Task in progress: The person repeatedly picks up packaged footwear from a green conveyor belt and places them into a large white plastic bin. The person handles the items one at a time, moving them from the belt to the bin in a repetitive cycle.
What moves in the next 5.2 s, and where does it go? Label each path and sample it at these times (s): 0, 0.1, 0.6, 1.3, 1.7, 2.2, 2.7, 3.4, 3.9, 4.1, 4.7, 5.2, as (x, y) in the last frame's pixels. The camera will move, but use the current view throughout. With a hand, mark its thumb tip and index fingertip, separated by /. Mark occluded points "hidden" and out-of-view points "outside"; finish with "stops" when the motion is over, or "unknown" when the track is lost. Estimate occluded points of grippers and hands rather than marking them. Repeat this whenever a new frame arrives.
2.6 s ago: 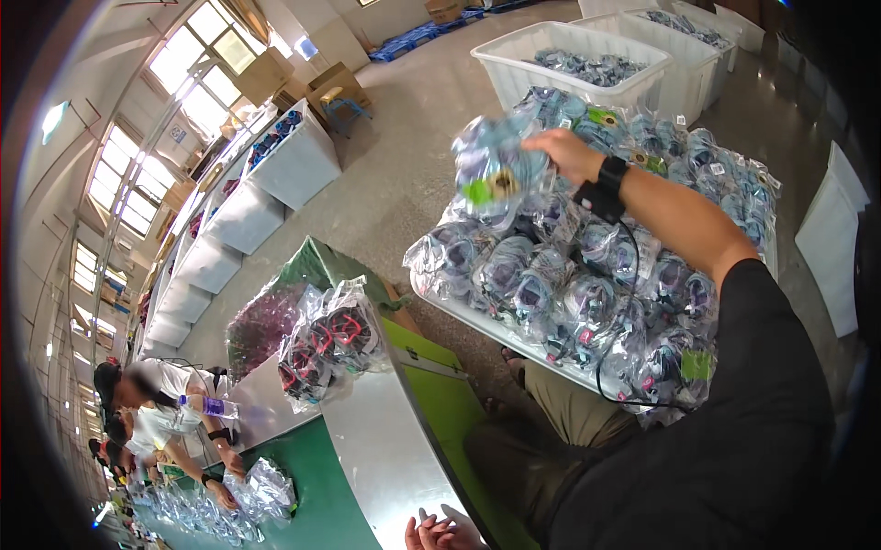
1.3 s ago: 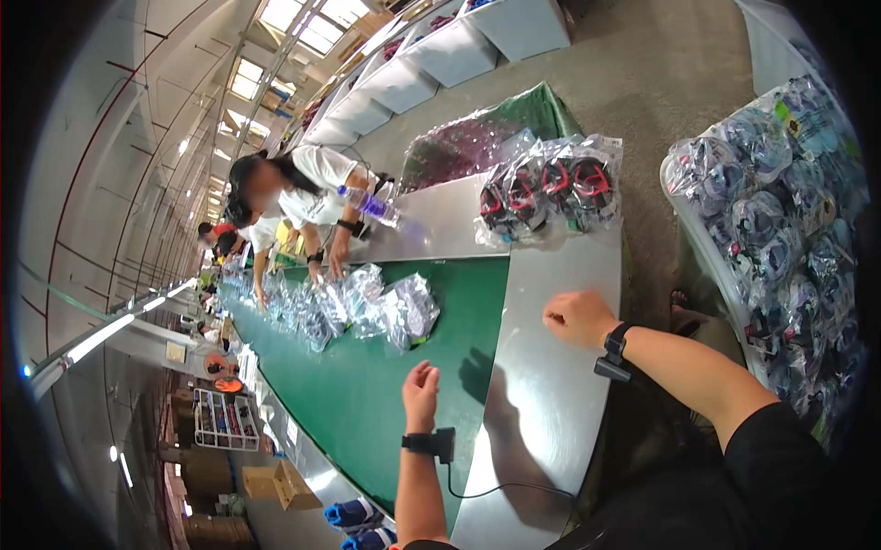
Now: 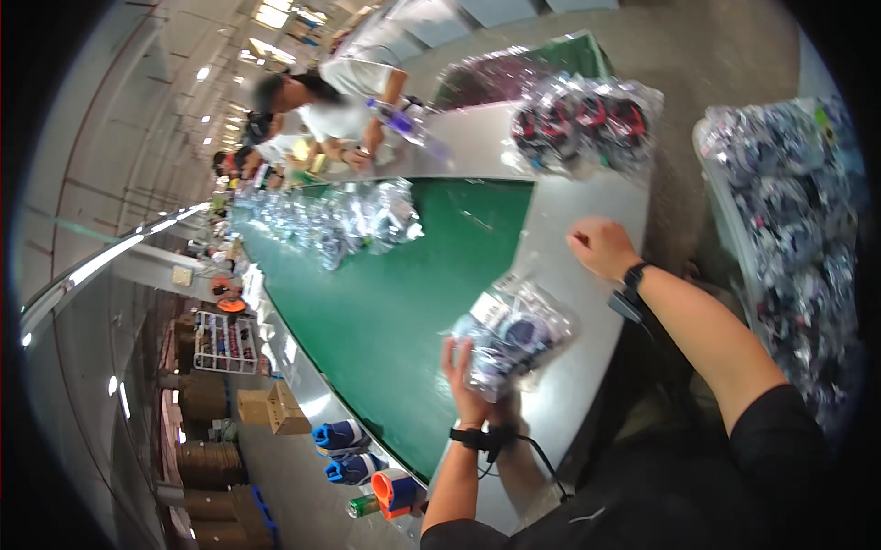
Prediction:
bagged light blue shoes with white label: (509, 334) (506, 338) (526, 330) (614, 399) (642, 387) (662, 373) (635, 365) (683, 269) (814, 131) (824, 135) stops
bagged light blue shoes with white label: (394, 213) (394, 213) (394, 213) (394, 213) (394, 213) (394, 213) (394, 213) (394, 213) (394, 213) (394, 213) (394, 213) (444, 223)
left hand: (492, 366)/(466, 342) (468, 375)/(438, 359) (492, 364)/(483, 335) (563, 418)/(564, 358) (597, 404)/(596, 343) (593, 366)/(616, 343) (541, 368)/(562, 335) (510, 360)/(523, 340) (512, 355)/(531, 343) (529, 360)/(543, 345) (503, 333)/(508, 322) (409, 236)/(413, 242)
right hand: (573, 238)/(577, 240) (574, 241)/(576, 242) (574, 239)/(576, 240) (594, 330)/(604, 349) (634, 328)/(633, 347) (647, 306)/(645, 330) (666, 315)/(658, 324) (722, 234)/(712, 244) (841, 156)/(835, 165) unknown

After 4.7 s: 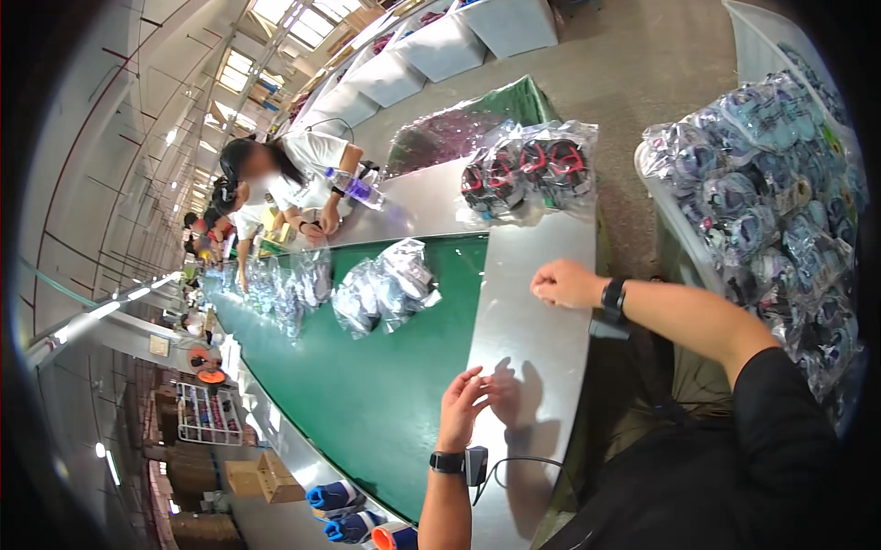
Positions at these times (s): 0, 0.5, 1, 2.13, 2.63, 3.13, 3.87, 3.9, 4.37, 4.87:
bagged light blue shoes with white label: (405, 280) (411, 281) (436, 295) (595, 419) (685, 291) (696, 138) (709, 135) stops
bagged light blue shoes with white label: (358, 300) (358, 300) (358, 300) (358, 300) (358, 300) (358, 300) (358, 300) (358, 300) (395, 303) (467, 353)
left hand: (476, 380)/(480, 369) (378, 300)/(383, 305) (427, 335)/(418, 325) (532, 427)/(534, 383) (547, 397)/(540, 363) (502, 418)/(503, 404) (442, 383)/(439, 372) (436, 380)/(433, 370) (378, 324)/(380, 330) (425, 372)/(415, 358)
right hand: (538, 287)/(539, 290) (538, 295)/(539, 298) (533, 292)/(537, 296) (554, 361)/(564, 364) (695, 218)/(684, 217) (739, 150)/(740, 157) (529, 297)/(532, 296) (528, 300)/(532, 298) (543, 287)/(544, 289) (544, 287)/(545, 289)

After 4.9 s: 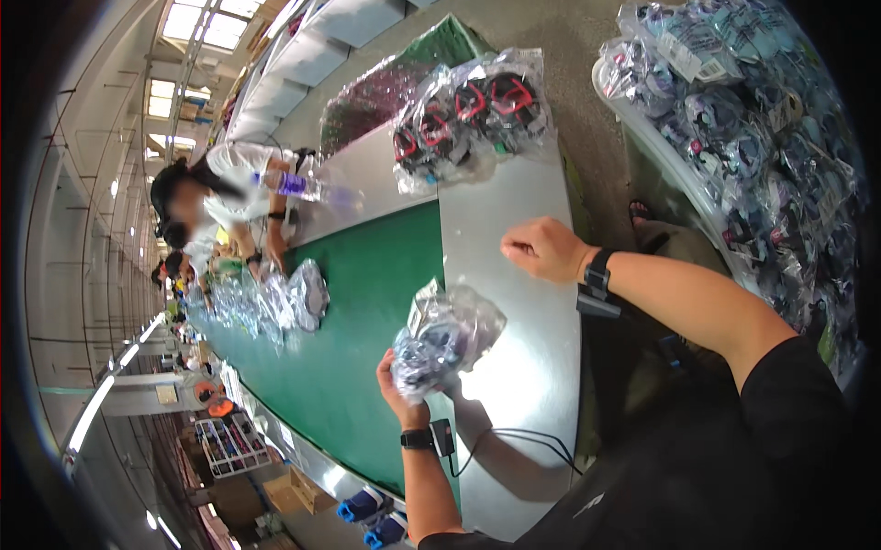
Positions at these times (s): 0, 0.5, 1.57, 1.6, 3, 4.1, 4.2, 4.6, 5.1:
bagged light blue shoes with white label: (443, 338) (456, 341) (732, 231) (736, 203) (758, 149) stops
bagged light blue shoes with green tag: (307, 294) (307, 294) (307, 294) (307, 294) (307, 294) (328, 288) (330, 289) (333, 291) (402, 340)
left hand: (406, 365)/(392, 352) (435, 387)/(406, 354) (525, 378)/(514, 351) (519, 380)/(510, 355) (516, 380)/(509, 360) (333, 309)/(322, 309) (329, 315)/(316, 316) (324, 305)/(322, 318) (410, 357)/(388, 344)
right hand: (512, 250)/(514, 251) (506, 257)/(508, 257) (766, 177)/(741, 173) (780, 146)/(754, 145) (757, 143)/(756, 108) (502, 291)/(512, 291) (497, 296)/(511, 297) (497, 294)/(509, 294) (496, 288)/(509, 288)

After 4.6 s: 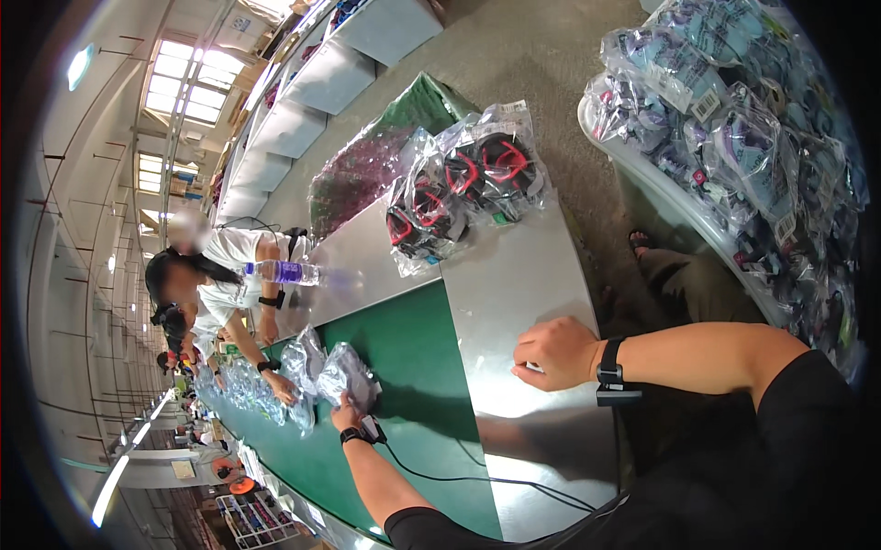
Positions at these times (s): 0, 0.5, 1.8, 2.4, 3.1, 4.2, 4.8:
bagged light blue shoes with green tag: (347, 379) (426, 428) (715, 466) (751, 74) (776, 102) stops
left hand: (339, 392)/(339, 404) (437, 439)/(413, 429) (646, 505)/(617, 436) (560, 434)/(550, 416) (555, 435)/(545, 419) (565, 433)/(558, 417) (563, 435)/(558, 419)
right hand: (520, 373)/(531, 369) (518, 367)/(530, 362) (707, 452)/(679, 411) (783, 76)/(777, 83) (696, 142)/(676, 116) (517, 336)/(524, 333) (519, 334)/(526, 331)

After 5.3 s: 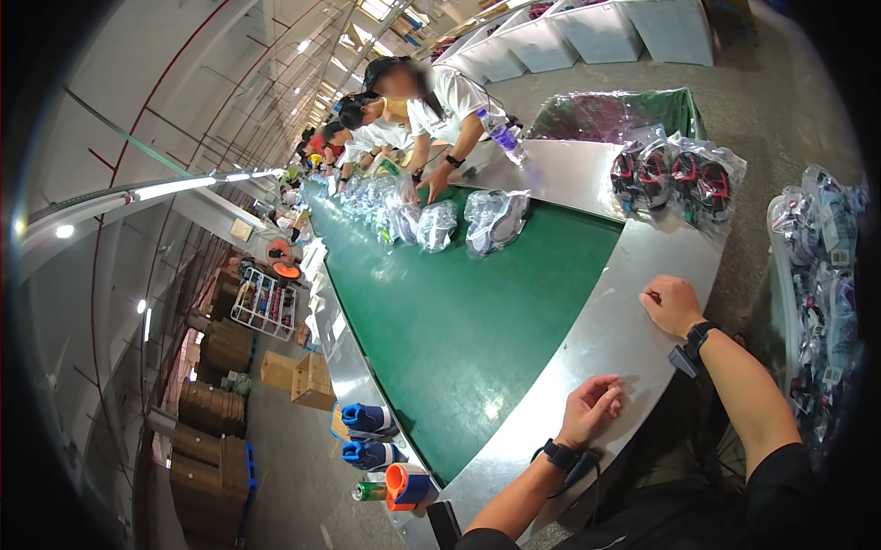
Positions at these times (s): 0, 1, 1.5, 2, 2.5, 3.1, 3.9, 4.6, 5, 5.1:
bagged light blue shoes with green tag: (494, 220) (494, 220) (494, 220) (494, 220) (494, 220) (534, 213) (533, 271) (597, 370) (623, 388) (647, 421)
left hand: (614, 391)/(618, 377) (603, 387)/(609, 374) (604, 387)/(610, 374) (606, 387)/(611, 373) (611, 382)/(619, 372) (533, 254)/(522, 243) (519, 292)/(515, 282) (540, 367)/(528, 347) (566, 379)/(557, 347) (581, 394)/(585, 361)
right hand: (647, 297)/(651, 299) (646, 297)/(651, 299) (647, 297)/(651, 300) (648, 296)/(651, 299) (648, 298)/(651, 301) (639, 299)/(642, 303) (630, 290)/(631, 293) (639, 293)/(643, 293) (642, 304)/(644, 306) (640, 324)/(644, 334)

